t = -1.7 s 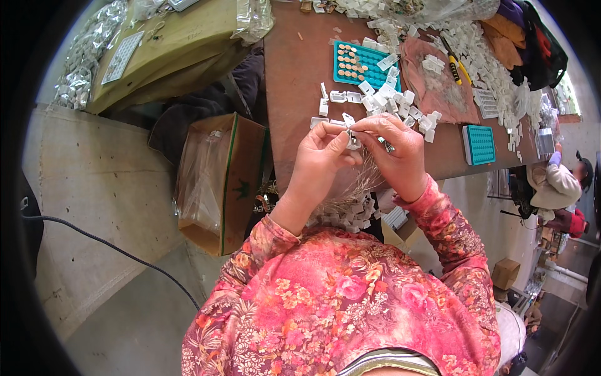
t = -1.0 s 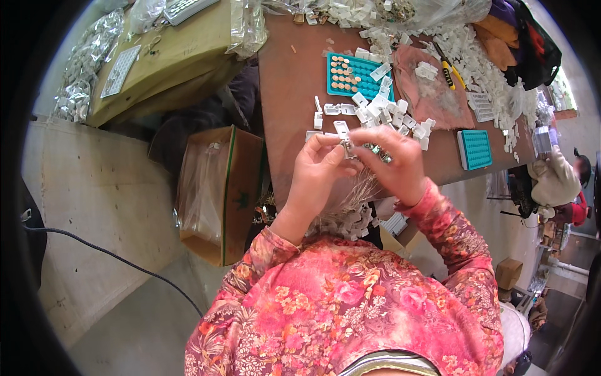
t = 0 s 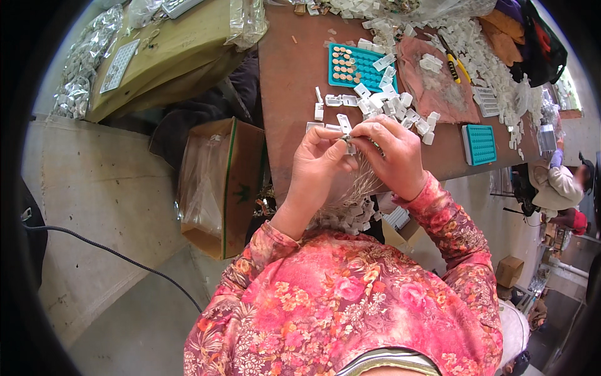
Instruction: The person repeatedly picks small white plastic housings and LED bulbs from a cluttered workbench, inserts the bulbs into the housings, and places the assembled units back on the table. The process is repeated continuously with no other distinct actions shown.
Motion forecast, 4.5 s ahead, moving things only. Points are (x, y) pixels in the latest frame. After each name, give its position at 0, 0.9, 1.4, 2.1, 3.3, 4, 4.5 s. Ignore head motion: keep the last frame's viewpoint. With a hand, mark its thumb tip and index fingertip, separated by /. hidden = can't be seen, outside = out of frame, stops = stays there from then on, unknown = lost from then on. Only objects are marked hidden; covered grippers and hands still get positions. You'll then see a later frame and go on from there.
white plastic hinged housing: (347, 135) (368, 146) (362, 151) (353, 150) (360, 155) (357, 150) (355, 149)
left hand: (340, 141)/(340, 134) (349, 148)/(359, 139) (347, 151)/(354, 141) (340, 144)/(349, 136) (349, 155)/(349, 144) (344, 147)/(351, 138) (340, 144)/(347, 137)
right hand: (355, 139)/(358, 131) (369, 139)/(372, 132) (368, 157)/(368, 145) (356, 161)/(357, 143) (445, 107)/(440, 103) (431, 88)/(430, 90) (444, 88)/(440, 90)

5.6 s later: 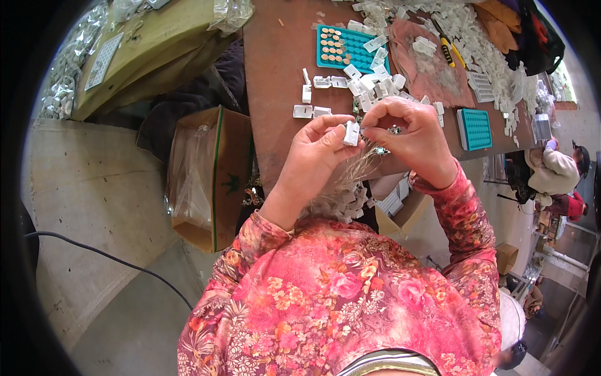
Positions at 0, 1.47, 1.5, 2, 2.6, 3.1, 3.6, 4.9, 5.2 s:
white plastic hinged housing: hidden hidden hidden hidden hidden hidden hidden (392, 112) (415, 109)
left hand: (335, 127)/(349, 118) (334, 127)/(350, 120) (334, 127)/(350, 120) (334, 126)/(349, 117) (341, 128)/(352, 120) (338, 126)/(351, 121) (346, 132)/(354, 128) (362, 230)/(362, 225) (371, 229)/(380, 223)
right hand: (369, 130)/(365, 121) (424, 74)/(425, 70) (424, 73)/(425, 70) (369, 130)/(364, 117) (368, 133)/(370, 127) (365, 133)/(367, 127) (363, 153)/(360, 139) (404, 112)/(396, 105) (412, 112)/(411, 102)

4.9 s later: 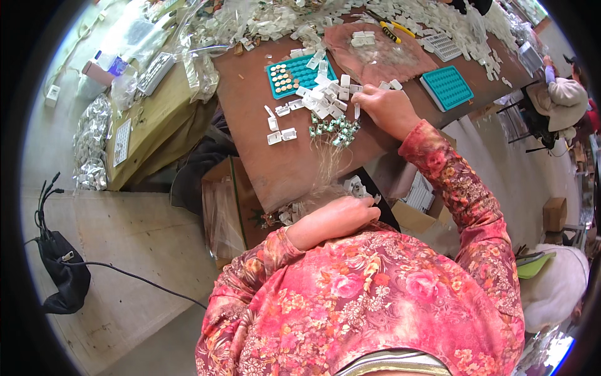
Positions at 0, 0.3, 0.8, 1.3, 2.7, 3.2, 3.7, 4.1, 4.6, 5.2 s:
white plastic hinged housing: (357, 109) (366, 97) (319, 123) (291, 138) (300, 158) (278, 144) (277, 142) (278, 135) (292, 123) (291, 123)
LED wire string with small green circuit board: hidden hidden (329, 125) (318, 142) (299, 167) hidden hidden hidden hidden hidden
left hand: (369, 223)/(368, 219) (372, 219)/(380, 211) (318, 139)/(303, 116) (294, 149)/(290, 139) (295, 164)/(286, 156) (279, 149)/(271, 148) (276, 146)/(271, 146) (267, 139)/(275, 136) (284, 125)/(287, 124) (282, 129)/(285, 125)
right hand: (367, 104)/(358, 102) (364, 100)/(359, 92) (334, 133)/(335, 122) (322, 148)/(315, 141) (297, 166)/(295, 156) (288, 158)/(290, 159) (291, 159)/(295, 160) (298, 158)/(299, 155) (306, 78)/(307, 74) (298, 70)/(295, 66)

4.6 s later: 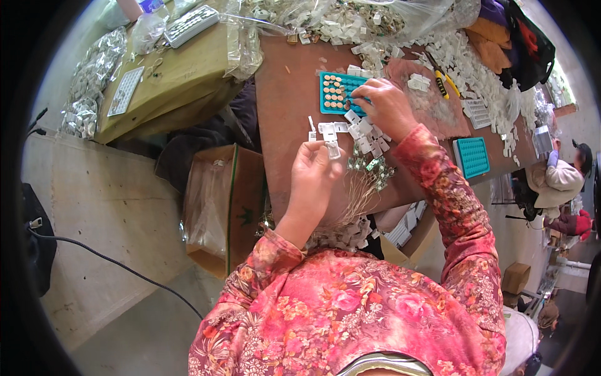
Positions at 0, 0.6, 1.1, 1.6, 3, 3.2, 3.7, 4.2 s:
right hand: (356, 101)/(358, 97) (347, 87)/(345, 81) (349, 159)/(350, 151) (350, 156)/(347, 151) (344, 161)/(331, 150) (355, 128)/(349, 114) (345, 78)/(343, 74) (368, 86)/(367, 80)

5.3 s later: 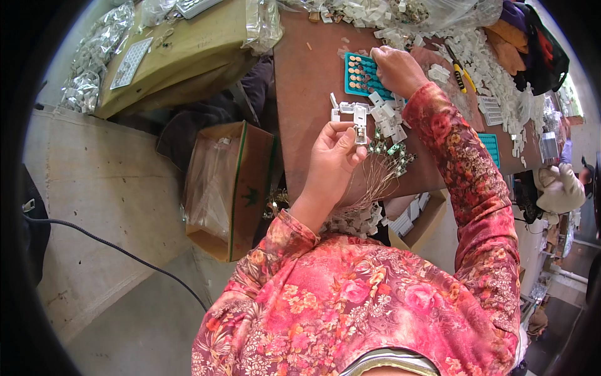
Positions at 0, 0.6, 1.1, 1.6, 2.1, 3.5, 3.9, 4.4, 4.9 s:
white plastic hinged housing: (361, 128) (366, 134) (367, 138) (358, 131) (371, 137) (369, 148) (363, 146) (367, 147) (368, 146)
left hand: (348, 129)/(349, 126) (354, 134)/(357, 130) (357, 136)/(357, 133) (346, 128)/(349, 124) (359, 138)/(364, 131) (355, 137)/(358, 136) (351, 132)/(360, 131) (354, 140)/(363, 133) (354, 142)/(356, 136)
right hand: (381, 65)/(378, 60) (373, 131)/(371, 124) (373, 137)/(372, 130) (372, 143)/(367, 123) (389, 119)/(371, 118) (368, 147)/(368, 131) (365, 151)/(361, 133) (366, 155)/(366, 134) (447, 111)/(448, 105)

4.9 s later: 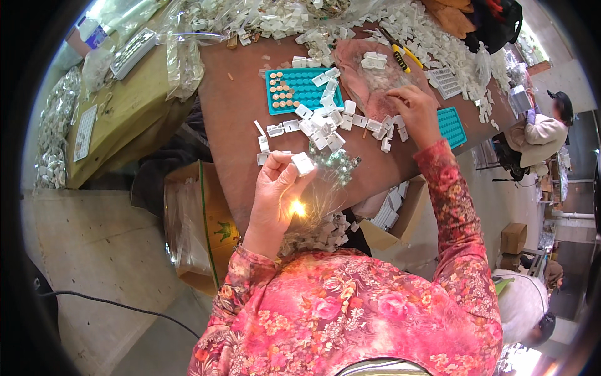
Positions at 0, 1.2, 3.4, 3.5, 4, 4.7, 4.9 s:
white plastic hinged housing: (303, 164) (314, 164) (318, 171) (315, 170) (303, 163) (310, 186) (343, 207)
closed white plastic housing with wire: hidden hidden hidden hidden hidden (369, 249) (367, 267)
left hand: (287, 165)/(289, 158) (302, 163)/(303, 157) (308, 166)/(312, 160) (306, 165)/(312, 160) (288, 163)/(296, 152) (297, 186)/(301, 171) (339, 212)/(343, 196)
right hand: (391, 99)/(391, 92) (337, 153)/(329, 145) (327, 167)/(326, 163) (325, 169)/(325, 164) (371, 186)/(371, 172) (366, 254)/(369, 243) (360, 273)/(360, 262)

